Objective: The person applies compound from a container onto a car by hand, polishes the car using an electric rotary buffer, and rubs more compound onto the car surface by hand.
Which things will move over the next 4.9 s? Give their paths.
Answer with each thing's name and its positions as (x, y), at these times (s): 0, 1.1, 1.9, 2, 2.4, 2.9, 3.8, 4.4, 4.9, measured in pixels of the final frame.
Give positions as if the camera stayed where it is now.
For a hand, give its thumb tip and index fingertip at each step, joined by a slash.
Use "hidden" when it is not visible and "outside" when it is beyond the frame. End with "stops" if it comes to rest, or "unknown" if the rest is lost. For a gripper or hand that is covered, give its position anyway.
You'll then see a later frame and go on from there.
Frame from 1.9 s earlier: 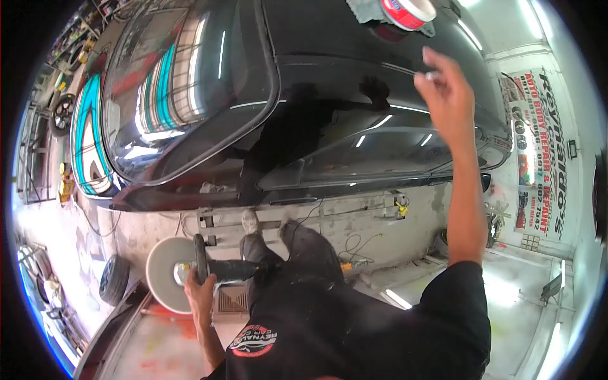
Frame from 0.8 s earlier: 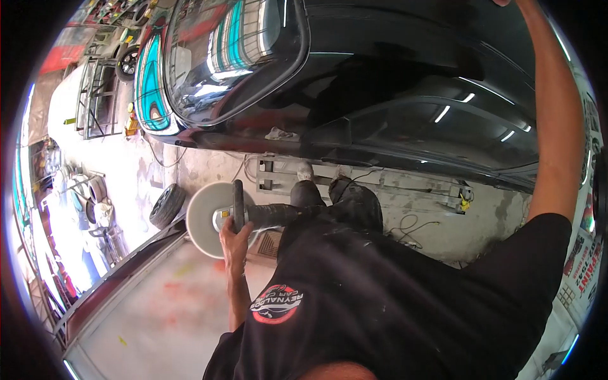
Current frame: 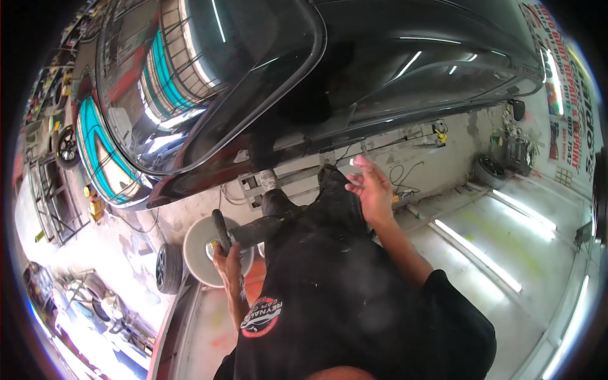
electric rotary buffer with white pad: (222, 247) (225, 246) (266, 245) (271, 243) (312, 237) (313, 233) (318, 195) (306, 188) (328, 174)
left hand: (235, 242)/(231, 241) (244, 246)/(237, 245) (288, 258)/(273, 243) (293, 260)/(278, 244) (318, 278)/(318, 257) (306, 276)/(316, 256) (346, 242)/(350, 220) (336, 230)/(351, 211) (363, 228)/(380, 208)
right hand: (367, 166)/(358, 157) (305, 141)/(326, 108) (336, 152)/(358, 123) (329, 175)/(346, 145) (335, 166)/(315, 162) (353, 217)/(332, 208) (308, 249)/(314, 222) (291, 239)/(294, 216) (305, 230)/(310, 206)

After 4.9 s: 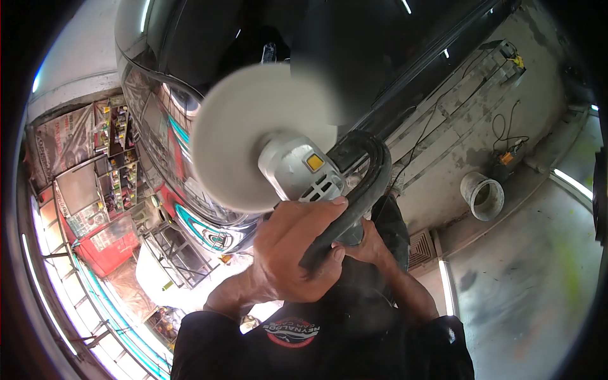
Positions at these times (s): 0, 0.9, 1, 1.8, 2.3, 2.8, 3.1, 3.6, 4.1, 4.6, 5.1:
electric rotary buffer with white pad: (299, 171) (317, 160) (318, 179) (317, 188) (299, 150) (286, 127) (279, 85) (303, 181) (318, 185) (319, 185) (311, 129)
left hand: (331, 245)/(338, 202) (355, 229)/(362, 203) (349, 233)/(356, 214) (344, 244)/(340, 224) (327, 243)/(306, 204) (303, 244)/(277, 192) (297, 207)/(270, 142) (327, 250)/(313, 228) (362, 242)/(342, 221) (356, 242)/(339, 222) (350, 234)/(319, 193)
right hand: (334, 247)/(340, 213) (339, 240)/(342, 211) (342, 247)/(345, 218) (343, 261)/(347, 235) (338, 246)/(345, 212) (334, 249)/(344, 214) (332, 238)/(341, 200) (342, 265)/(349, 233) (349, 267)/(352, 241) (350, 262)/(353, 234) (346, 240)/(353, 202)

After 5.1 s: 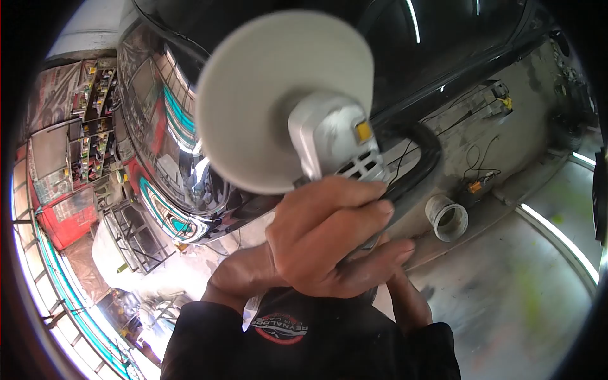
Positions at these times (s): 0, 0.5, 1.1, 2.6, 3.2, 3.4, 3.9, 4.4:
electric rotary buffer with white pad: (337, 139) (299, 177) (433, 5) (346, 69) (322, 180) (338, 152) (316, 208) (339, 179)
left hand: (402, 247)/(381, 210) (345, 265)/(324, 234) unknown
right hand: (339, 246)/(348, 211) (332, 266)/(340, 232) (406, 214)/(413, 191) (378, 243)/(389, 213) (351, 271)/(364, 238) (361, 258)/(374, 222) (355, 270)/(362, 243) (361, 254)/(368, 226)

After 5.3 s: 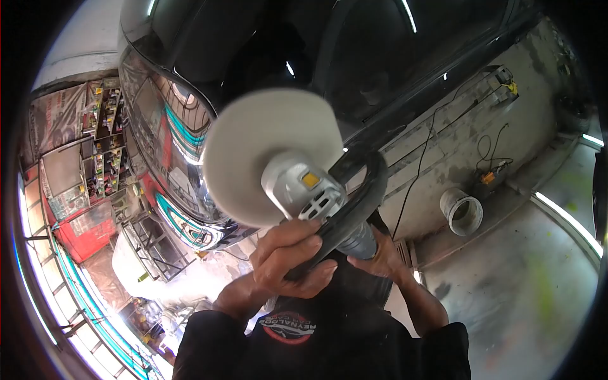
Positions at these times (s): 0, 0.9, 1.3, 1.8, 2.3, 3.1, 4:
electric rotary buffer with white pad: (302, 188) (262, 181) (226, 102) (181, 149) outside (161, 67) (288, 193)
left hand: (337, 259)/(317, 240) (258, 270)/(239, 240) (164, 214)/(141, 169) (128, 242)/(130, 211) unknown
right hand: (350, 259)/(358, 228) (337, 264)/(350, 231) (322, 254)/(340, 220) (310, 271)/(333, 222) (425, 174)/(436, 154) (357, 248)/(387, 182) (343, 265)/(353, 231)

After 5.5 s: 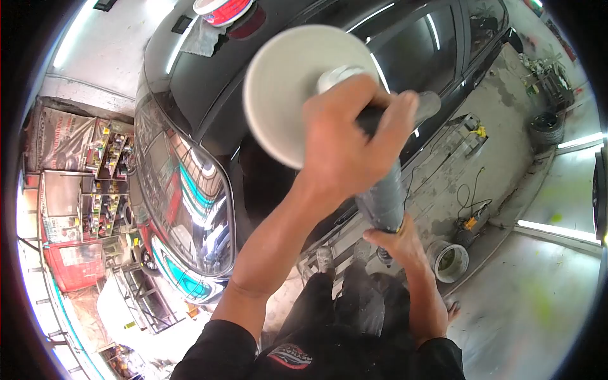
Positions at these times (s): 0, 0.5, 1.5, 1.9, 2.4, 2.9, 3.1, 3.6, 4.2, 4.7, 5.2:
electric rotary buffer with white pad: (346, 106) (288, 235) (297, 252) (291, 197) (286, 257) (291, 235) (284, 256) (301, 241) (286, 223) (263, 210) (315, 102)
left hand: (407, 104)/(388, 111) (308, 275)/(296, 258) (321, 279)/(309, 268) (303, 249)/(289, 227) (302, 287)/(293, 274) (301, 272)/(290, 258) (296, 285)/(287, 273) (316, 276)/(304, 262) (298, 266)/(284, 251) (260, 260)/(249, 245) (352, 102)/(335, 104)
right hand: (368, 234)/(374, 220) (333, 296)/(339, 271) (334, 303)/(337, 283) (324, 275)/(332, 251) (321, 305)/(327, 286) (313, 298)/(318, 277) (307, 310)/(313, 289) (313, 303)/(315, 291) (307, 291)/(311, 271) (301, 287)/(310, 265) (345, 233)/(356, 216)

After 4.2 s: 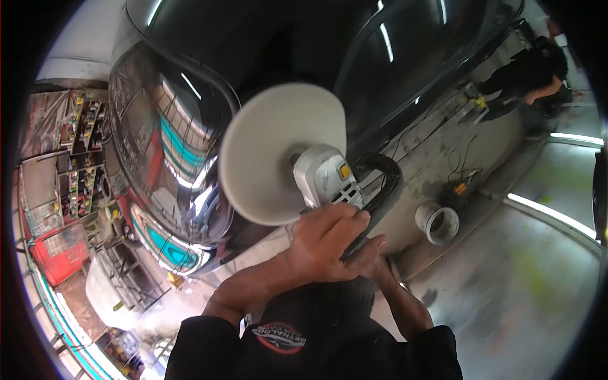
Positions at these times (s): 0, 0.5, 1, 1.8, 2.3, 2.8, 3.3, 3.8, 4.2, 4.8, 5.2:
electric rotary buffer with white pad: (327, 179) (311, 161) (423, 39) (308, 168) (355, 115) (325, 184) (435, 42) (322, 183) (316, 210) (318, 218) (321, 183)
left hand: (373, 234)/(364, 217) (358, 235)/(346, 215) (520, 67)/(501, 58) (349, 238)/(335, 219) (421, 177)/(412, 157) (387, 242)/(375, 221) (533, 81)/(510, 63) (368, 243)/(360, 223) (358, 255)/(350, 243) (358, 253)/(351, 240) (368, 250)/(356, 233)
right hand: (340, 258)/(340, 235) (342, 256)/(347, 228) (414, 193)/(416, 174) (347, 255)/(355, 220) (366, 233)/(372, 205) (352, 262)/(355, 229) (413, 179)/(415, 166) (359, 256)/(362, 225) (353, 263)/(354, 237) (356, 264)/(357, 241) (367, 258)/(371, 223)

